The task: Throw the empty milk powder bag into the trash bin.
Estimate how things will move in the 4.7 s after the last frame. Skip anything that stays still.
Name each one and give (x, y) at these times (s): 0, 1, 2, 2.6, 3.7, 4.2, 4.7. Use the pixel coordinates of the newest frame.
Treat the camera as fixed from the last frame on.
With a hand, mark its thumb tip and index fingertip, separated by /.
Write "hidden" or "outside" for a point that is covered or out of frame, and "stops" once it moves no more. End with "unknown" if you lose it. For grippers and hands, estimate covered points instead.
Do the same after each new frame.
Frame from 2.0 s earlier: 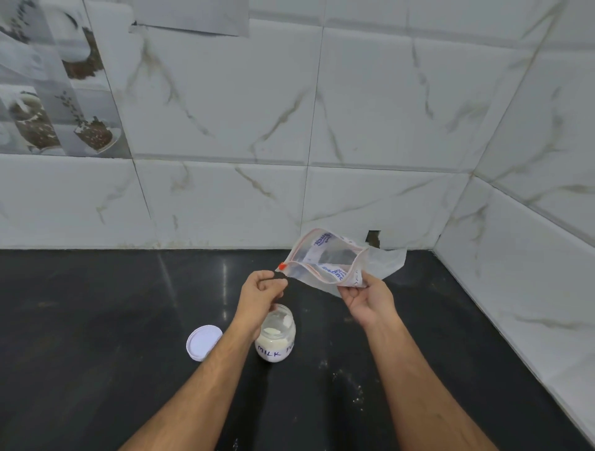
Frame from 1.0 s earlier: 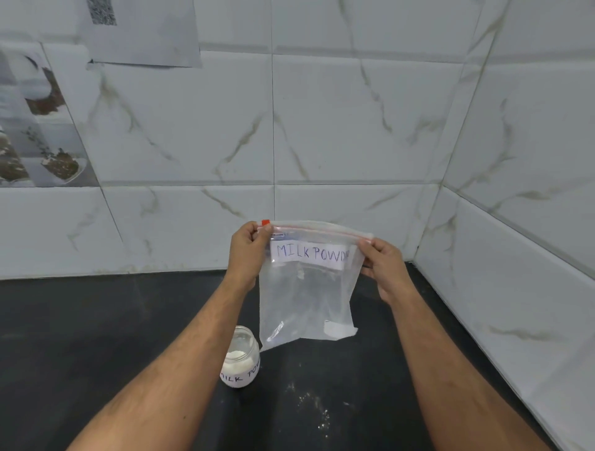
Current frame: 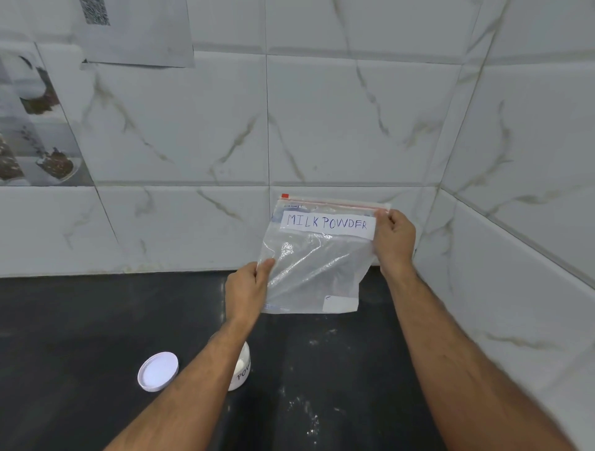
clear zip bag labelled milk powder: (320, 255) (341, 369) (364, 377) outside outside outside outside
left hand: (268, 256)/(256, 288) (299, 344)/(280, 351) (314, 364)/(317, 359) outside outside outside outside
right hand: (381, 212)/(374, 224) (375, 340)/(372, 344) (409, 391)/(402, 381) outside outside outside outside

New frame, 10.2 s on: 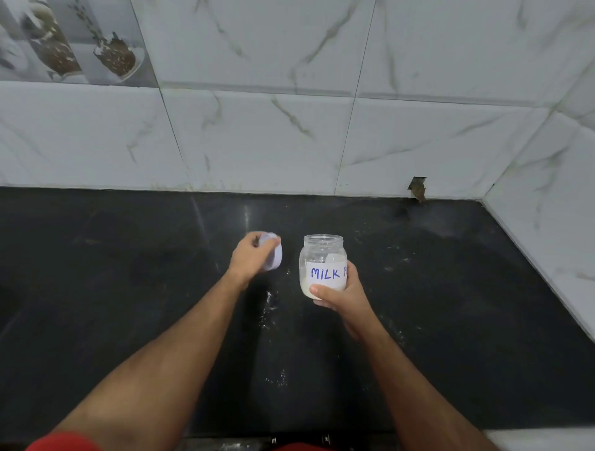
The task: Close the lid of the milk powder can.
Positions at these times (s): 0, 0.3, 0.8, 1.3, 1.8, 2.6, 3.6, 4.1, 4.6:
glass milk powder jar: (324, 268) (316, 269) (323, 260) (320, 248) (320, 249) (319, 244) (318, 244) (311, 253) (333, 267)
round white jar lid: (270, 252) (293, 219) (311, 225) (307, 220) (308, 222) (310, 218) (317, 209) (315, 216) (330, 238)
left hand: (278, 238)/(271, 238) (289, 206)/(288, 214) (314, 222)/(310, 211) (316, 205)/(317, 229) (313, 208)/(314, 231) (316, 207)/(314, 220) (334, 210)/(325, 201) (331, 221)/(324, 212) (300, 237)/(317, 253)
right hand: (309, 292)/(328, 262) (301, 296)/(318, 264) (307, 284)/(327, 251) (299, 276)/(325, 240) (299, 275)/(332, 230) (296, 270)/(330, 229) (293, 257)/(325, 220) (290, 265)/(320, 226) (317, 282)/(344, 247)

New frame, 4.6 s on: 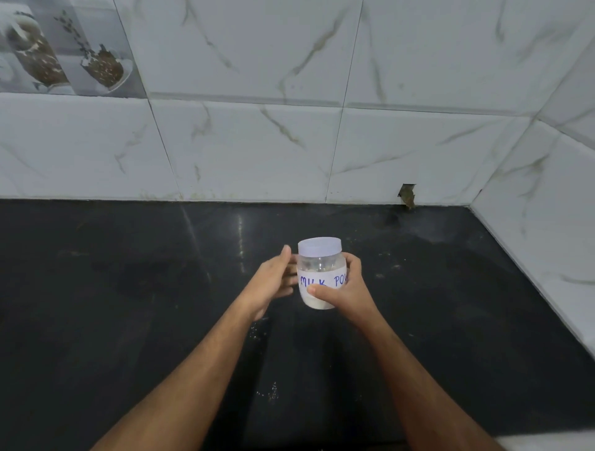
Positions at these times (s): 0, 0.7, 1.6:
glass milk powder jar: (322, 276) (343, 256) (336, 240)
round white jar lid: (320, 246) (343, 236) (336, 225)
left hand: (290, 247)/(308, 262) (334, 243)/(332, 236) (324, 246)/(330, 221)
right hand: (308, 292)/(334, 255) (350, 270)/(346, 245) (344, 256)/(343, 227)

